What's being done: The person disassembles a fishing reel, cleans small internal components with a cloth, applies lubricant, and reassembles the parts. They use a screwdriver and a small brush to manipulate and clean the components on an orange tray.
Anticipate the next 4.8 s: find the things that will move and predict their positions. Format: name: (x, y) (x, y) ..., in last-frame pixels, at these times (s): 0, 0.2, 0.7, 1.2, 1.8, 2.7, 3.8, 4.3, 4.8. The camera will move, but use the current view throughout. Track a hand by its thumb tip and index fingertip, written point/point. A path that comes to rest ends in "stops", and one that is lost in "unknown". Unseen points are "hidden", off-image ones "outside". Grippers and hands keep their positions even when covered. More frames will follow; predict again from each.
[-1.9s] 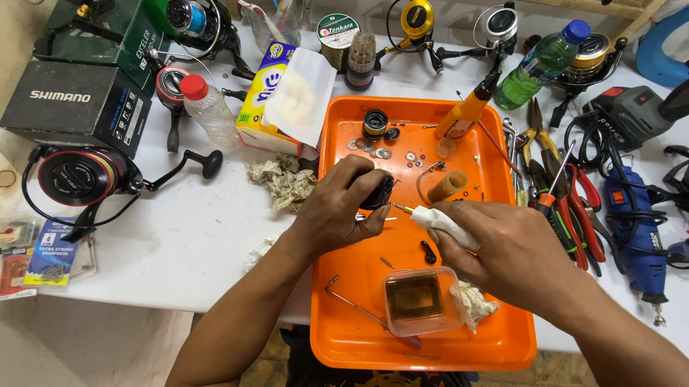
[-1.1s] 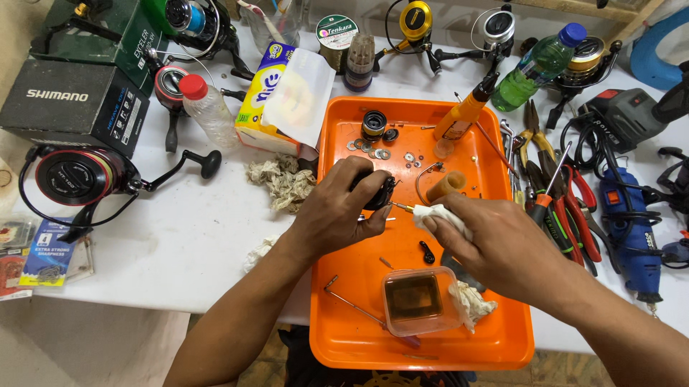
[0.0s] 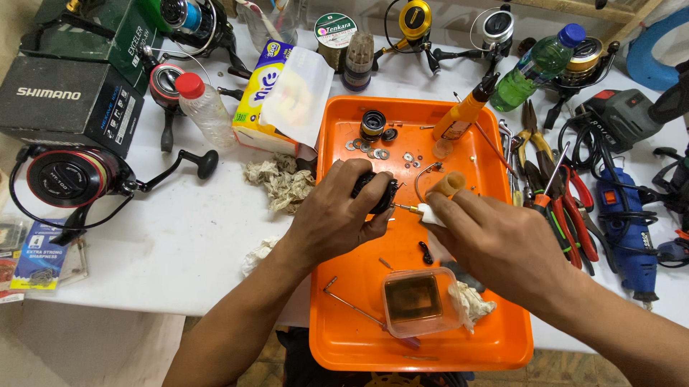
black reel rotor: (378, 193) (380, 195) (382, 199) (363, 178) (364, 179) (376, 189) (371, 189) (383, 195) (392, 198)
screwdriver wrapped in white tissue: (428, 214) (443, 226) (449, 237) (435, 214) (405, 237) (411, 239) stops
long thin screwdriver with black and orange handle: hidden hidden hidden (489, 276) (489, 276) (477, 232) (480, 235) (495, 252) (495, 246)
left hand: (391, 205)/(386, 179) (392, 206)/(390, 181) (390, 217)/(388, 183) (364, 192)/(376, 165) (364, 192)/(377, 166) (383, 206)/(386, 180) (378, 204)/(383, 180) (385, 209)/(397, 190) (396, 211)/(402, 195)
right hand: (428, 226)/(435, 202) (425, 220)/(465, 241) (437, 222)/(470, 251) (434, 224)/(427, 203) (407, 245)/(405, 230) (484, 253)/(491, 261) (484, 239)/(483, 233) (492, 257)/(492, 252) (481, 251)/(482, 241)

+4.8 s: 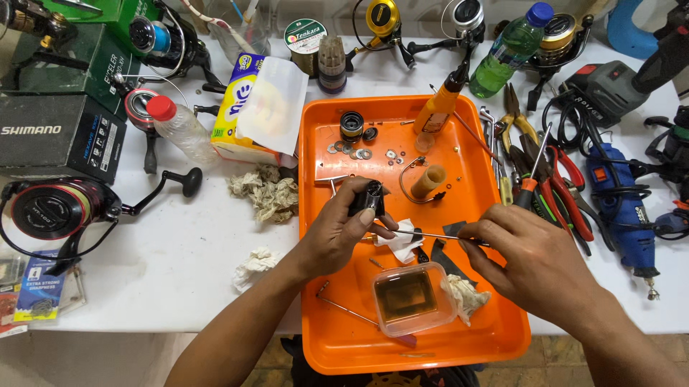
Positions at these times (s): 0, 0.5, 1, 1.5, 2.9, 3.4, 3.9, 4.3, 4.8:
black reel rotor: (368, 200) (353, 194) (360, 204) (364, 207) (365, 201) (357, 196) (358, 197) (360, 199) (364, 203)
long thin screwdriver with black and orange handle: (469, 240) (467, 229) (442, 233) (443, 240) (460, 242) (441, 225) (435, 231) (438, 231) (444, 238)
left hand: (371, 212)/(380, 196) (359, 208)/(365, 185) (368, 219)/(370, 191) (375, 222)/(368, 192) (372, 219)/(367, 190) (365, 213)/(364, 186) (365, 216)/(363, 184) (367, 218)/(367, 185) (370, 220)/(366, 191)
right hand: (463, 244)/(464, 234) (473, 236)/(467, 223) (461, 242)/(457, 225) (465, 256)/(452, 235) (443, 246)/(443, 246) (458, 239)/(445, 216) (456, 244)/(442, 220) (463, 240)/(445, 223) (458, 247)/(441, 234)

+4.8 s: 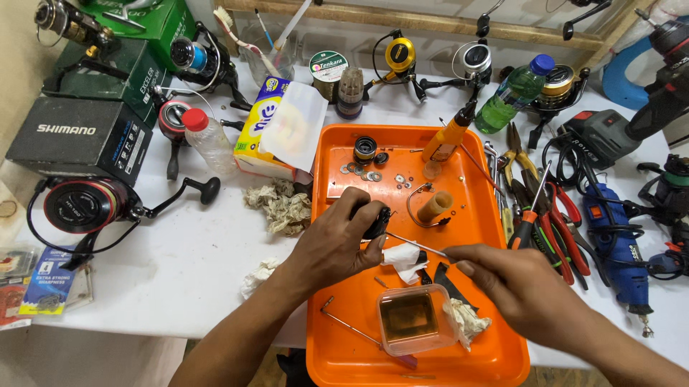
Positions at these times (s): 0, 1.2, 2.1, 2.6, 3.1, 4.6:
long thin screwdriver with black and orange handle: (452, 258) (453, 246) (464, 250) (456, 262) (454, 246) (462, 250)
right hand: (463, 270)/(447, 257) (471, 253)/(450, 239) (469, 260)/(452, 242) (464, 256)/(437, 267) (465, 251)/(447, 238) (488, 242)/(446, 234)

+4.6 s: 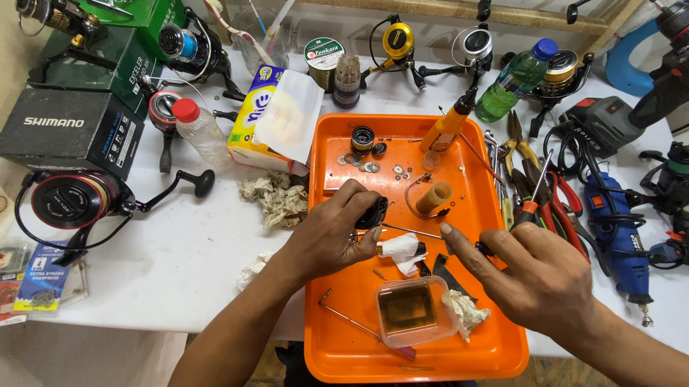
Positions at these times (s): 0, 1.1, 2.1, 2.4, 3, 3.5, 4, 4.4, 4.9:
long thin screwdriver with black and orange handle: (461, 242) (451, 252) (449, 255) (448, 255) (457, 258) (450, 246) (455, 252) (458, 258) (445, 250)
right hand: (488, 233)/(445, 225) (454, 250)/(427, 256) (473, 267)/(445, 252) (480, 265)/(446, 247) (480, 262)/(442, 247) (452, 254)/(434, 242) (467, 256)/(435, 235) (467, 258)/(432, 240) (444, 253)/(420, 253)

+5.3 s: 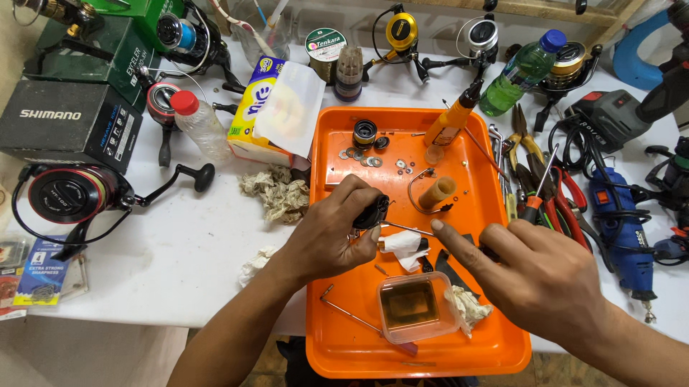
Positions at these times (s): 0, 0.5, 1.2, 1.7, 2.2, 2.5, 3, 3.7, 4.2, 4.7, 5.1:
black reel rotor: (372, 212) (374, 215) (379, 214) (363, 207) (359, 200) (354, 200) (360, 207) (352, 204) (346, 222) (377, 242) (386, 254)
long thin screwdriver with black and orange handle: (454, 240) (463, 259) (461, 246) (495, 249) (501, 255) (501, 256) (481, 252) (460, 269) stops
left hand: (376, 230)/(378, 198) (377, 235)/(381, 204) (380, 229)/(386, 207) (370, 229)/(378, 196) (364, 219)/(376, 193) (358, 212)/(371, 196) (364, 218)/(379, 201) (331, 199)/(366, 196) (318, 224)/(373, 166) (360, 252)/(402, 172) (380, 266)/(411, 176)
right hand: (462, 245)/(435, 227) (465, 253)/(432, 233) (454, 250)/(433, 242) (476, 254)/(469, 234) (484, 258)/(481, 242) (490, 260)/(483, 239) (481, 255)/(481, 246) (488, 245)/(484, 228) (480, 241)/(477, 224) (409, 254)/(409, 217) (394, 263)/(380, 230)

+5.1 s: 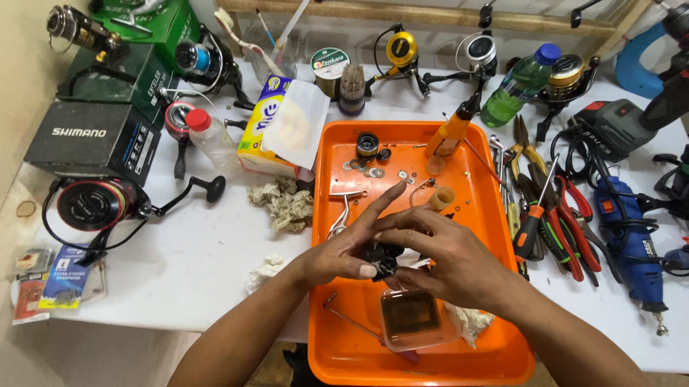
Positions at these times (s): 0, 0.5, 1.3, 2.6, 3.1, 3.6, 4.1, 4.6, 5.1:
black reel rotor: (380, 259) (398, 228) (388, 224) (376, 229) (392, 215) stops
left hand: (373, 270)/(406, 185) (393, 246)/(397, 209) (390, 230)/(389, 212) (384, 253)/(383, 210) (429, 301)/(432, 274) (410, 266)/(413, 258) (402, 250)/(396, 244) (417, 268)/(417, 266) (415, 278)/(416, 272)
right hand: (392, 270)/(378, 238) (397, 244)/(401, 209) (435, 300)/(436, 290) (434, 303)/(428, 298) (430, 293)/(426, 292) (425, 314)/(428, 299) (434, 297)/(425, 282) (460, 271)/(457, 257) (466, 244)/(469, 243)

